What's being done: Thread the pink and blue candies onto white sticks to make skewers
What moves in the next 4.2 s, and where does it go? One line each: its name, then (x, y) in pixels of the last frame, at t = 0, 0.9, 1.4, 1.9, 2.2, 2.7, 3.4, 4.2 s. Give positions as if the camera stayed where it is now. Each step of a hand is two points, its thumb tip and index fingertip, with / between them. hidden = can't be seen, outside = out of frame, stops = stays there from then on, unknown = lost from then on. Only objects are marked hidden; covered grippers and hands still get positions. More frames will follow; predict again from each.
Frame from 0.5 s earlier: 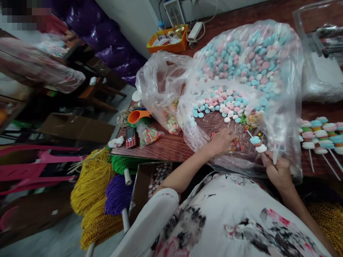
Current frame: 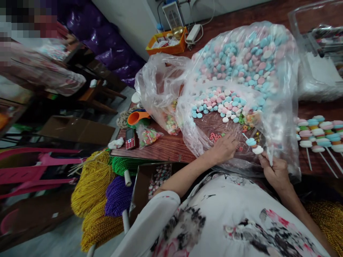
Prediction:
candy skewer with white, blue and orange pieces: (254, 146) (245, 145) (246, 147) (265, 141) (249, 145) (245, 146) (254, 140) (257, 141)
bunch of white sticks: (270, 155) (258, 154) (264, 157) (287, 152) (262, 153) (258, 155) (273, 151) (280, 152)
orange ring candy: hidden hidden hidden (247, 127) (238, 132) (232, 138) (249, 133) (254, 134)
left hand: (235, 148)/(237, 147) (233, 139)/(237, 141) (237, 138)/(235, 127) (245, 133)/(248, 134) (239, 132)/(241, 129) (230, 139)/(236, 136) (244, 130)/(247, 131) (232, 132)/(230, 131)
right hand: (260, 157)/(256, 155) (254, 157)/(248, 156) (253, 158)/(249, 160) (265, 154)/(263, 152) (256, 156)/(252, 155) (255, 159)/(249, 157) (256, 152)/(254, 151) (259, 153)/(256, 157)

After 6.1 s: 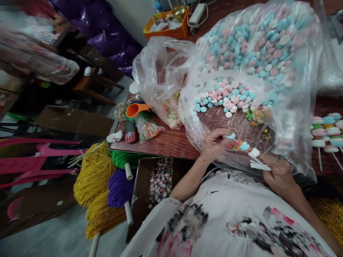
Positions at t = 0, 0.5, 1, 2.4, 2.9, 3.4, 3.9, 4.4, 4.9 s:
candy skewer with white, blue and orange pieces: (247, 148) (245, 145) (248, 148) (243, 147) (249, 143) (315, 134) (319, 131) stops
bunch of white sticks: (260, 165) (257, 161) (270, 167) (254, 165) (263, 158) outside (337, 162) (268, 130) (260, 128)
single white skewer stick: hidden hidden hidden hidden hidden hidden hidden (260, 128) (248, 128)
orange ring candy: (240, 143) (238, 141) (242, 144) (241, 142) (243, 139) (314, 129) hidden hidden hidden
blue and white marshmallow: (230, 136) (231, 136) (232, 138) (239, 139) (274, 131) (313, 122) (316, 121) stops
white marshmallow: hidden hidden hidden hidden hidden (229, 114) hidden hidden (237, 115)
left hand: (235, 142)/(230, 136) (235, 141)/(232, 135) (228, 136)/(227, 133) (235, 145)/(242, 135) (235, 142)/(248, 134) (237, 139)/(244, 123) (228, 117)/(230, 116) (232, 111)/(235, 108) (239, 114)/(239, 109)
right hand: (266, 165)/(253, 155) (263, 163)/(251, 151) (266, 165)/(258, 158) (254, 166)/(245, 159) (258, 160)/(249, 157) (309, 154)/(304, 150) (286, 144)/(289, 131) (260, 141)/(259, 141) (257, 141)/(253, 137)

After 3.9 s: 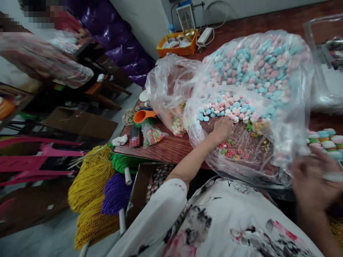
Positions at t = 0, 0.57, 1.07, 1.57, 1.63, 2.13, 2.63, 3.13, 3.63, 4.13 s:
bunch of white sticks: (332, 176) (267, 141) (259, 140) (249, 142) (250, 143) (271, 150) (282, 147) (262, 150) (266, 150) (256, 155)
single white skewer stick: hidden (259, 139) (248, 139) (245, 141) (245, 143) (252, 147) (271, 133) (248, 144) (245, 148) (241, 147)
white marshmallow: hidden hidden (238, 126) (233, 128) (234, 129) (245, 135) (271, 139) (252, 149) (251, 152) (244, 152)
green ring candy: hidden hidden hidden hidden hidden hidden (249, 125) (239, 133) (236, 140) (238, 144)
left hand: (229, 127)/(231, 126) (233, 121)/(236, 119) (240, 126)/(240, 121) (236, 131)/(234, 124) (236, 133)/(234, 126) (247, 139)/(246, 136) (248, 131)/(252, 130) (242, 138)/(239, 134) (243, 147)/(239, 140) (237, 140)/(236, 134)
right hand: (284, 156)/(287, 144) (260, 152)/(259, 152) (257, 152)/(252, 148) (256, 156)/(247, 148) (255, 157)/(247, 149) (258, 157)/(254, 155) (272, 145)/(267, 148) (259, 160)/(254, 156) (256, 161)/(252, 161) (250, 162)/(246, 162)

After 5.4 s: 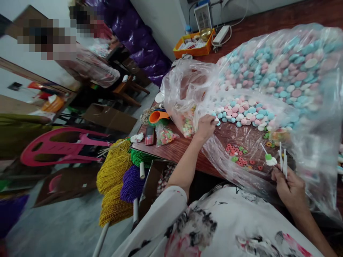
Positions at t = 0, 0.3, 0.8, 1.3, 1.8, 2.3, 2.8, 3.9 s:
bunch of white sticks: (283, 160) (280, 160) (277, 161) (272, 167) (270, 169) (270, 169) (269, 170) (285, 171)
single white skewer stick: (267, 155) (265, 154) (264, 155) (253, 159) (253, 161) (254, 160) (253, 160) (262, 161)
white marshmallow: (271, 161) (270, 161) (269, 161) (259, 166) (260, 168) (260, 167) (258, 168) (267, 167)
green ring candy: (269, 157) (267, 157) (265, 157) (255, 162) (256, 164) (257, 163) (255, 162) (263, 162)
blue and white marshmallow: (217, 121) (217, 124) (218, 129) (235, 139) (245, 146) (246, 145) (248, 147) (258, 155)
left hand: (215, 122)/(216, 122) (217, 126)/(219, 129) (217, 131)/(219, 125) (236, 142)/(237, 134) (247, 151)/(241, 141) (247, 151)/(242, 140) (247, 152)/(249, 149) (260, 164)/(265, 152)
right hand: (274, 171)/(272, 174) (273, 171)/(270, 174) (274, 173)/(269, 171) (267, 179)/(262, 178) (268, 183)/(261, 179) (267, 182)/(263, 183) (266, 182)/(259, 176) (270, 178)/(266, 177)

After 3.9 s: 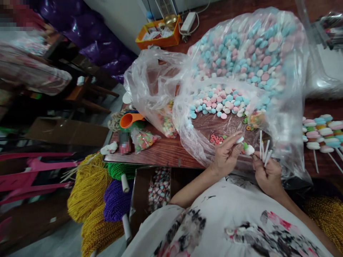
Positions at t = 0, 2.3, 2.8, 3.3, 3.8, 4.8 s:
bunch of white sticks: (265, 150) (277, 144) (278, 144) (267, 148) (254, 152) (261, 153)
single white skewer stick: (245, 145) (262, 135) (262, 134) (253, 142) (243, 150) (244, 151)
white marshmallow: (249, 150) (265, 142) (265, 141) (258, 148) (250, 155) (252, 156)
green ring candy: (245, 146) (263, 138) (263, 138) (255, 145) (246, 153) (248, 153)
blue and white marshmallow: (240, 140) (261, 133) (262, 133) (252, 140) (242, 148) (243, 150)
left hand: (243, 148)/(246, 136) (231, 136)/(233, 139) (241, 143)/(246, 145) (246, 160)/(246, 161) (235, 146)/(234, 143) (233, 145)/(231, 135)
right hand: (254, 159)/(250, 159) (267, 148)/(265, 152) (267, 149)/(265, 153) unknown

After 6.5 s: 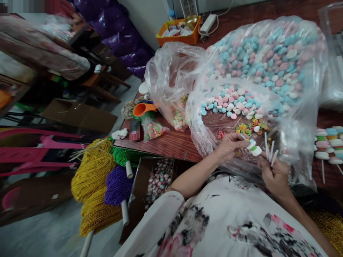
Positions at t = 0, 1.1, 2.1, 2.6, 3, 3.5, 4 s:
bunch of white sticks: (270, 151) (276, 140) (266, 148) (265, 153) (265, 153) (264, 153) (260, 147)
single white skewer stick: (252, 146) (260, 135) (249, 142) (248, 147) (249, 146) (247, 144) (248, 140)
white marshmallow: (257, 151) (262, 144) (255, 149) (255, 154) (255, 154) (253, 152) (253, 148)
green ring candy: (254, 148) (261, 140) (252, 146) (252, 151) (252, 151) (250, 148) (251, 143)
blue and white marshmallow: (251, 144) (260, 135) (248, 142) (247, 147) (248, 146) (247, 143) (248, 139)
yellow-orange ring candy: (247, 141) (259, 131) (246, 138) (244, 143) (245, 142) (244, 139) (246, 135)
pink and white marshmallow: hidden (234, 114) (236, 127) (236, 132) (238, 133) (242, 133) (245, 130)
left hand: (252, 144)/(248, 139) (237, 118)/(238, 117) (241, 131)/(237, 123) (240, 138)/(234, 130) (243, 139)/(236, 131) (243, 137)/(243, 135) (246, 133)/(248, 125)
right hand: (261, 158)/(257, 159) (262, 149)/(262, 157) (258, 159)/(255, 161) (261, 164)/(255, 162) (261, 165)/(255, 162) (258, 165)/(252, 159) (257, 158)/(252, 155)

